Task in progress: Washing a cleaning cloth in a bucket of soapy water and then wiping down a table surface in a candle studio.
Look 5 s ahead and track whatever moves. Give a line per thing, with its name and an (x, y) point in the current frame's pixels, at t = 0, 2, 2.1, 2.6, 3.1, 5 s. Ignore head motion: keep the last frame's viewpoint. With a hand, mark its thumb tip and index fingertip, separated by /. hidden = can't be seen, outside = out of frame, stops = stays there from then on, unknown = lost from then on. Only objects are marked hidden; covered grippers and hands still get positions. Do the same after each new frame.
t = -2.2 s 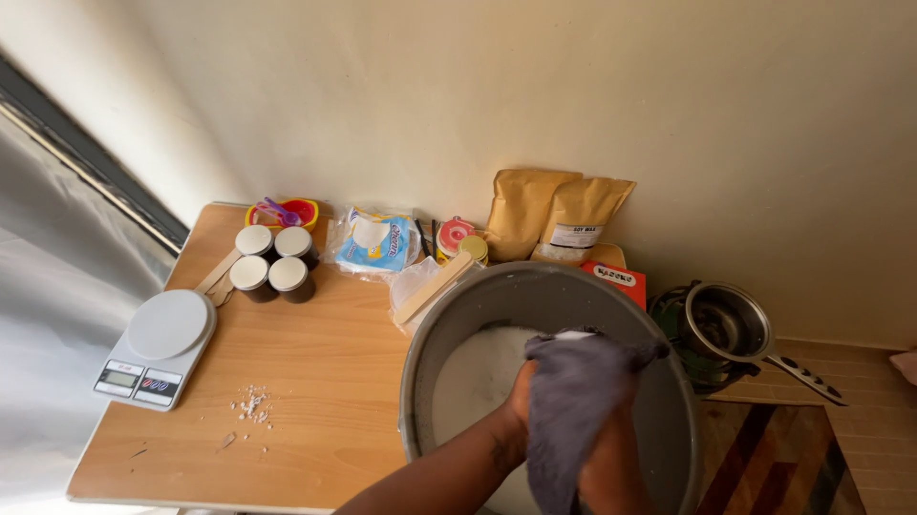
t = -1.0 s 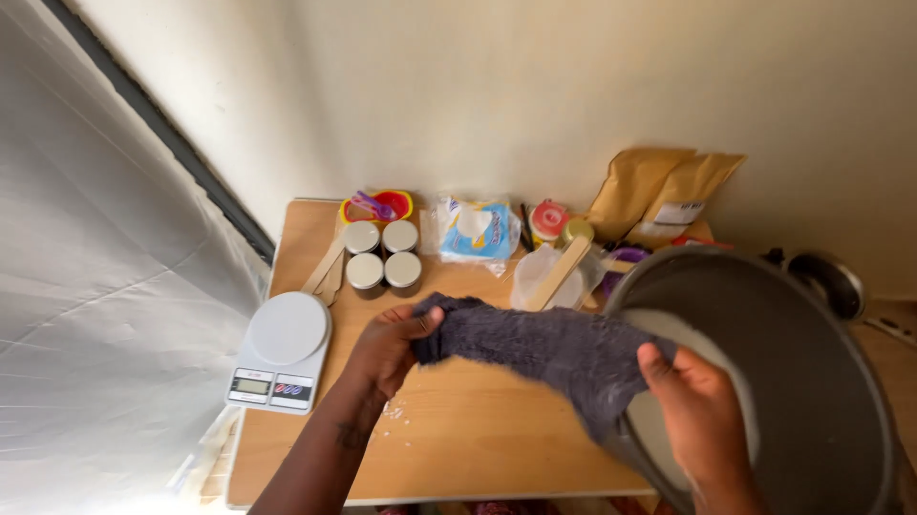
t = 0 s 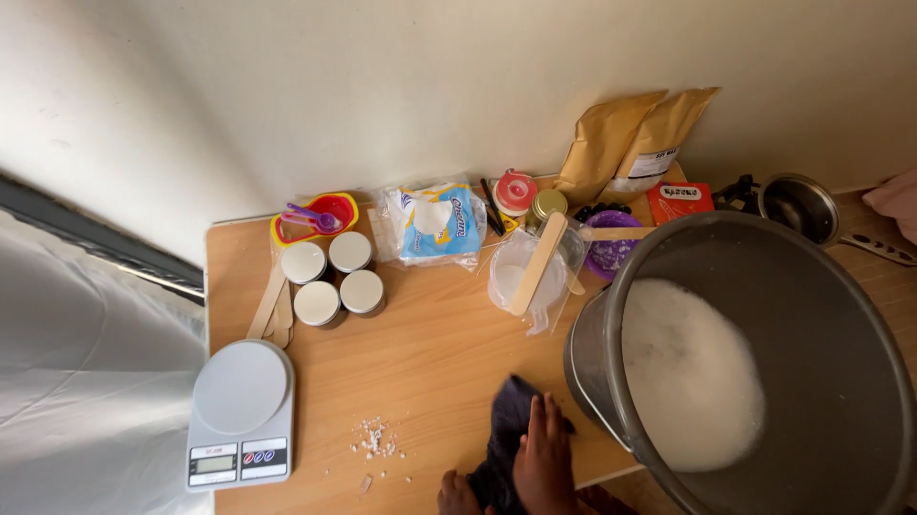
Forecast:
dark grey cleaning cloth: (509, 436) (497, 405) (477, 388) (447, 329) (524, 402) (502, 398)
left hand: (509, 495)/(473, 474) (495, 421)/(493, 385) (479, 392)/(477, 358) (443, 299)/(433, 278) (519, 432)/(518, 392) (440, 374)/(446, 374)

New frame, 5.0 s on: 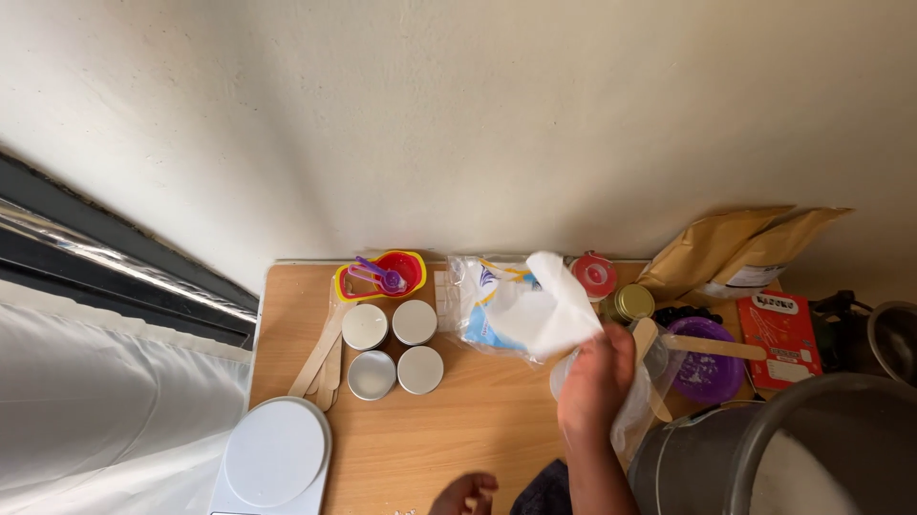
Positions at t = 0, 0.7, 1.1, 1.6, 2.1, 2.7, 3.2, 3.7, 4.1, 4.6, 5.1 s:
white paper tissue: (547, 309) (511, 397) (489, 428) outside (502, 407) (380, 442) outside outside (396, 509) (410, 494) (433, 479)
left hand: (490, 482)/(496, 482) (430, 419)/(431, 402) (430, 475)/(434, 443) outside (362, 473)/(369, 463) outside outside outside outside outside outside
right hand: (594, 336)/(596, 334) (597, 427)/(605, 399) (542, 490)/(551, 452) outside/(447, 499) (512, 430)/(509, 397) (394, 478)/(367, 447) outside outside (428, 494)/(400, 510) (450, 514)/(415, 497) outside/(439, 475)

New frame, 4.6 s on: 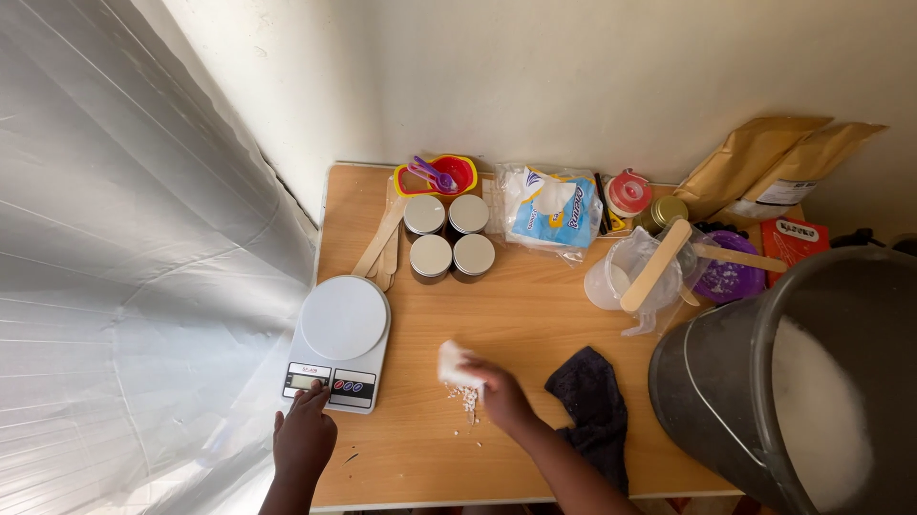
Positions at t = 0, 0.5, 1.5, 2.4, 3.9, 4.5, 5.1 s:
white paper tissue: (458, 366) (476, 359) (478, 321) (495, 401) (464, 413) (450, 412) (450, 413)
left hand: (314, 422)/(328, 388) (317, 414)/(330, 390) (312, 419)/(330, 389) (455, 396)/(454, 391) (454, 446)/(435, 403) (432, 424)/(434, 390) (427, 426)/(428, 390)
right hand: (493, 385)/(464, 367) (484, 389)/(482, 358) (499, 341)/(466, 334) (512, 409)/(504, 384) (468, 444)/(463, 396) (462, 436)/(441, 403) (448, 436)/(431, 413)

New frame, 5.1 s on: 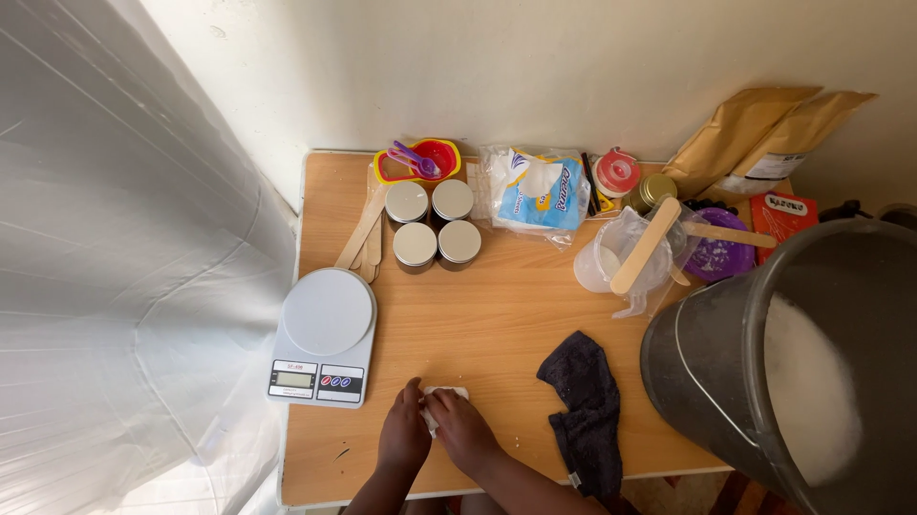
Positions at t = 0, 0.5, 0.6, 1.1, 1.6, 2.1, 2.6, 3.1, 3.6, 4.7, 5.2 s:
white paper tissue: (440, 403) (440, 387) (467, 379) (502, 363) (456, 344) (483, 384) (488, 400) (442, 399) (509, 423) (480, 422) (511, 376)
left hand: (417, 418)/(418, 381) (398, 414)/(401, 385) (386, 419)/(387, 395) (357, 436)/(359, 415) (343, 452)/(344, 431) (367, 437)/(370, 415) (376, 439)/(380, 418) (418, 388)/(429, 373) (388, 420)/(399, 404) (383, 433)/(393, 419) (405, 419)/(416, 405)
right hand: (438, 428)/(421, 405) (438, 400)/(445, 377) (461, 383)/(463, 364) (513, 368)/(504, 351) (468, 349)/(460, 336) (481, 377)/(478, 388) (494, 424)/(495, 387) (442, 428)/(437, 402) (530, 427)/(506, 425) (482, 433)/(482, 412) (514, 379)/(512, 366)

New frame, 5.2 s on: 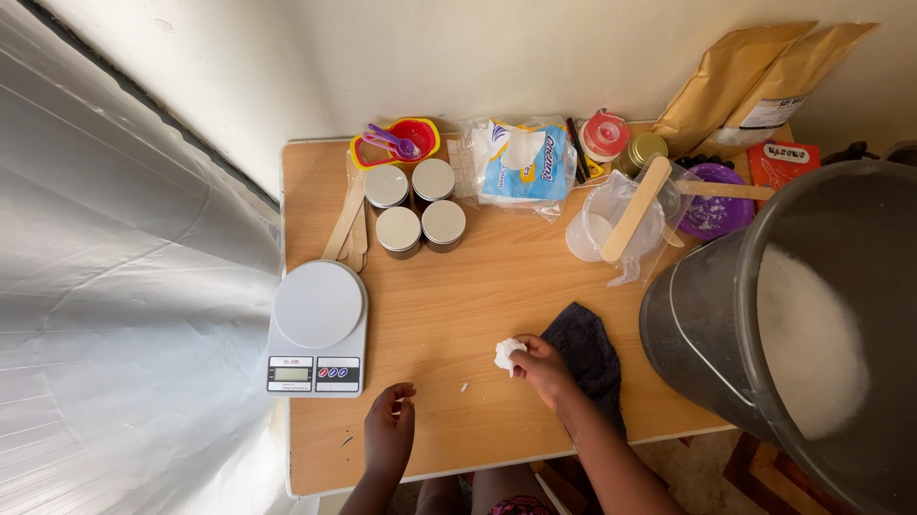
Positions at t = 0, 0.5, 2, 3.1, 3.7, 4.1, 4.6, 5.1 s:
white paper tissue: (509, 355) (483, 362) (452, 388) (452, 341) (444, 388) (461, 386) (464, 407) (432, 320)
left hand: (402, 406)/(413, 391) (389, 414)/(400, 401) (387, 421)/(397, 407) (440, 454)/(375, 386) stops
right hand: (512, 358)/(509, 344) (493, 371)/(476, 346) (460, 391)/(452, 385) (459, 339)/(446, 327) (459, 398)/(433, 377) (480, 390)/(455, 389) (467, 415)/(461, 397) (444, 327)/(432, 325)

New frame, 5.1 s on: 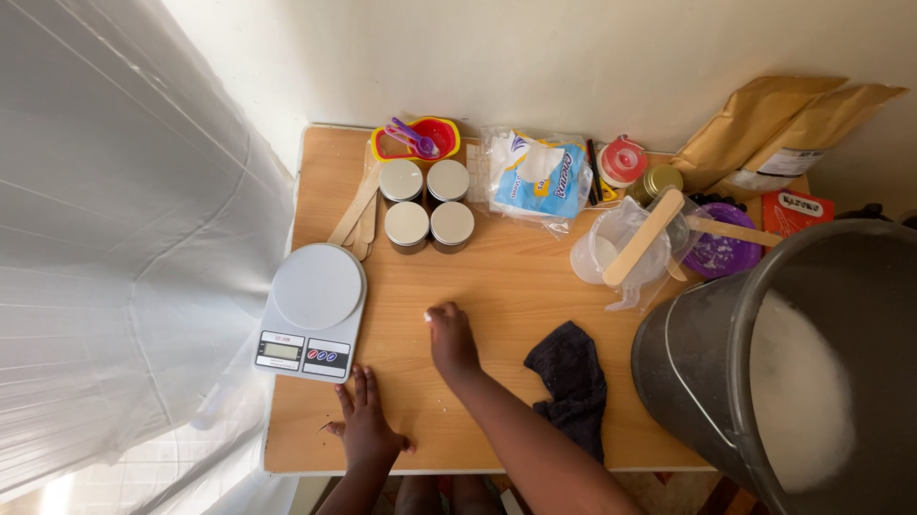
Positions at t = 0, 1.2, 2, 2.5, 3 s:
white paper tissue: (428, 316) (500, 450) (461, 459) (418, 359) hidden
left hand: (414, 450)/(363, 367) (415, 451)/(364, 369) (410, 438)/(407, 429) (409, 366)/(412, 347) (424, 410)/(411, 367)
right hand: (439, 325)/(427, 321) (499, 474)/(486, 454) (458, 463)/(458, 459) (421, 343)/(409, 350) (499, 318)/(493, 352)

